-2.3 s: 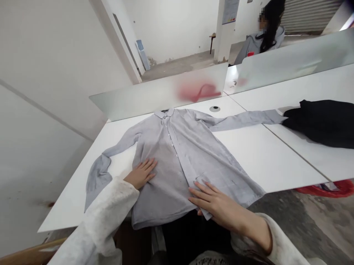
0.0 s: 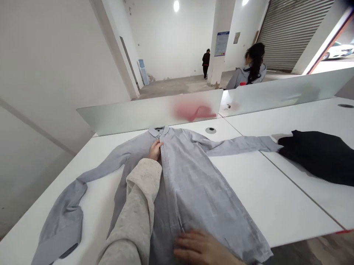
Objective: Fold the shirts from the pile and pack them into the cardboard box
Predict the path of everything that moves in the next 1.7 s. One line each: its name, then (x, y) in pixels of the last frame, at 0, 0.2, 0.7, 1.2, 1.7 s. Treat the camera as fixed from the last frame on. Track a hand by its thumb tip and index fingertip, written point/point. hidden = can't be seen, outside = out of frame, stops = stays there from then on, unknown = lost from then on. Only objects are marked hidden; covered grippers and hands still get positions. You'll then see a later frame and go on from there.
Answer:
left hand: (163, 143)/(164, 139) (163, 146)/(161, 137) (165, 146)/(165, 139) (175, 152)/(173, 145) unknown
right hand: outside/(171, 252) (189, 228)/(179, 215) (189, 226)/(179, 212) (221, 218)/(213, 199) (239, 222)/(230, 203)

